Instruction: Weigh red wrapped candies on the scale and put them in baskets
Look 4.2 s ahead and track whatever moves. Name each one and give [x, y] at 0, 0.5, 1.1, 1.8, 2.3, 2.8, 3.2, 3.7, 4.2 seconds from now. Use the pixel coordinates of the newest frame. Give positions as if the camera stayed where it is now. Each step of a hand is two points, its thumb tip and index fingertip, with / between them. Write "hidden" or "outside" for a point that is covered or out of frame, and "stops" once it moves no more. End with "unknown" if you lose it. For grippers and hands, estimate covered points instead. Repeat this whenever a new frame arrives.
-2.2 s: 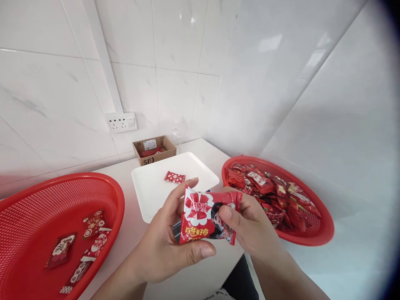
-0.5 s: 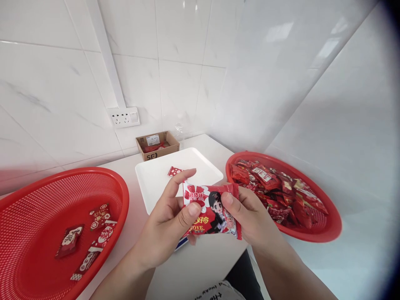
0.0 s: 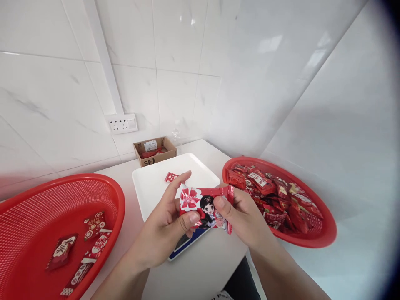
large red candy packet with cartoon couple: [205, 208] [198, 199] [201, 203] [161, 169] [165, 172] [166, 173] [174, 173] [189, 180] [181, 179]
small dark red candy with white label: hidden hidden hidden hidden [256, 183] [259, 180] [260, 173] [196, 197] [188, 200]
left hand: [198, 210]/[189, 174] [204, 201]/[202, 192] [211, 203]/[205, 201] [158, 166]/[155, 165] [165, 169]/[161, 166] [165, 171]/[160, 162] [177, 176]/[164, 160] [195, 196]/[204, 190] [182, 185]/[185, 203]
right hand: [213, 196]/[203, 206] [202, 204]/[194, 197] [203, 206]/[206, 214] [254, 201]/[239, 195] [268, 182]/[261, 177] [271, 183]/[267, 180] [271, 172]/[267, 169] [207, 191]/[203, 182] [189, 206]/[198, 220]

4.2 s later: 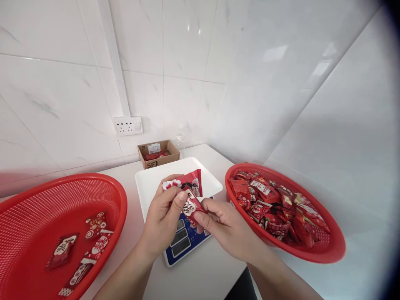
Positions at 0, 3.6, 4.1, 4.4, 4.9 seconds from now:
large red candy packet with cartoon couple: [185, 183] [167, 175] [167, 176] stops
left hand: [186, 189]/[188, 208] [175, 179]/[168, 169] unknown
right hand: [192, 211]/[200, 226] [275, 193]/[290, 178] [259, 222]/[245, 208] [255, 203]/[261, 211] [266, 193]/[265, 197]

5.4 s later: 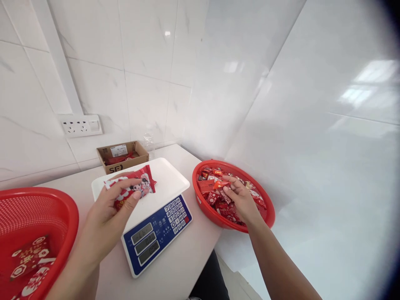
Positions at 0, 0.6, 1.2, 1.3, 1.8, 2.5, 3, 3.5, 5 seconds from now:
large red candy packet with cartoon couple: [131, 185] [145, 196] [128, 192] [104, 187] [99, 184] [117, 183] [126, 188] [139, 191] [122, 192]
small orange-red candy with gold lettering: [221, 183] [160, 201] [123, 195] [92, 188] [77, 185] [106, 181] [114, 187] [149, 203] [149, 209]
small dark red patterned candy: [226, 196] [172, 222] [174, 207] [175, 197] [156, 190] hidden hidden hidden hidden
left hand: [140, 190]/[138, 183] [153, 206]/[160, 219] [126, 191]/[133, 192] [94, 185]/[105, 184] [72, 182]/[93, 182] [104, 181]/[117, 179] [115, 185]/[128, 183] [143, 207]/[148, 205] [121, 216]/[131, 191]
right hand: [223, 185]/[220, 177] [166, 208]/[159, 187] [168, 194]/[165, 182] [170, 185]/[168, 177] [154, 206]/[151, 194] [134, 202]/[137, 192] [150, 184]/[151, 178] [151, 198]/[149, 200] [158, 206]/[162, 228]

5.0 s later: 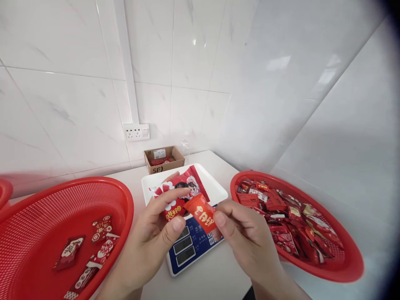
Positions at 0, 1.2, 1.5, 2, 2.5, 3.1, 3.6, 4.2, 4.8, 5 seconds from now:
large red candy packet with cartoon couple: [180, 192] [188, 194] [181, 189] [181, 187] [186, 191] [185, 190] [184, 190] [185, 191] [189, 197] [194, 201]
small orange-red candy with gold lettering: [202, 212] [195, 214] [189, 202] [188, 200] [196, 203] [192, 204] [188, 203] [192, 204] [208, 187] [198, 189]
left hand: [182, 213]/[186, 192] [197, 216]/[197, 222] [185, 202]/[189, 211] [184, 202]/[190, 210] [191, 207]/[198, 211] [188, 205]/[193, 211] [186, 203]/[193, 210] [189, 204]/[194, 210] [188, 201]/[171, 169] [194, 205]/[176, 170]
right hand: [213, 211]/[215, 234] [201, 208]/[202, 217] [206, 214]/[202, 203] [194, 228]/[189, 211] [196, 232]/[187, 212] [204, 222]/[199, 206] [201, 223]/[198, 207] [201, 207]/[200, 212] [218, 190]/[213, 196] [206, 191]/[201, 195]

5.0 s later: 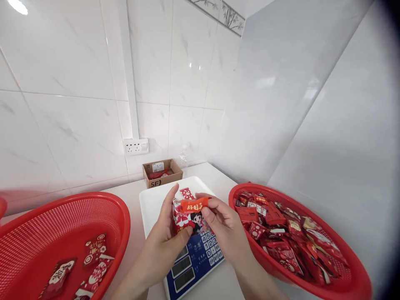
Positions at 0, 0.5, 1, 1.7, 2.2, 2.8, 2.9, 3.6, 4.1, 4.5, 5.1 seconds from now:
large red candy packet with cartoon couple: [191, 217] [189, 218] [190, 225] [185, 216] [183, 214] [189, 225] [186, 219] [177, 211] [173, 210] stops
small orange-red candy with gold lettering: [194, 204] [192, 203] [190, 203] [182, 199] [178, 197] [190, 204] [196, 197] [205, 196] [190, 209] [152, 189] [155, 194]
left hand: [191, 221]/[173, 185] [197, 221]/[178, 186] [183, 204]/[188, 210] [176, 198]/[179, 206] [173, 196]/[177, 204] [183, 202]/[185, 211] [180, 200]/[180, 208] [179, 214]/[181, 204] [191, 208]/[194, 205] [151, 187]/[155, 188] [155, 190]/[158, 189]
right hand: [202, 206]/[198, 210] [200, 205]/[197, 212] [198, 207]/[194, 211] [184, 227]/[180, 206] [189, 224]/[186, 202] [195, 202]/[192, 205] [202, 197]/[199, 202] [207, 196]/[208, 202] [196, 206]/[195, 213] [193, 216]/[187, 211] [172, 227]/[167, 219]

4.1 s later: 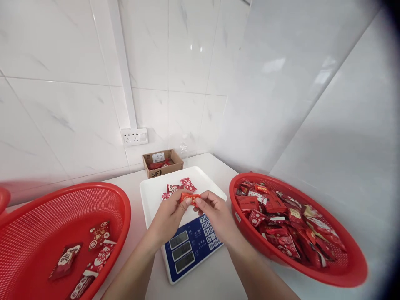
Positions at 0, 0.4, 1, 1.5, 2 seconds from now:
large red candy packet with cartoon couple: [170, 198] [170, 198] [172, 202] [178, 201] [180, 206]
small orange-red candy with gold lettering: [190, 198] [150, 179] [153, 184] [160, 184] [181, 191]
small dark red patterned candy: [194, 200] [192, 200] [202, 195] stops
left hand: [191, 197]/[194, 195] [148, 177]/[153, 178] [153, 180]/[156, 180] [161, 182]/[162, 181] [180, 191]/[179, 189]
right hand: [196, 195]/[195, 203] [193, 205]/[187, 201] [172, 216]/[167, 208] [185, 200]/[181, 200] [189, 206]/[183, 194]

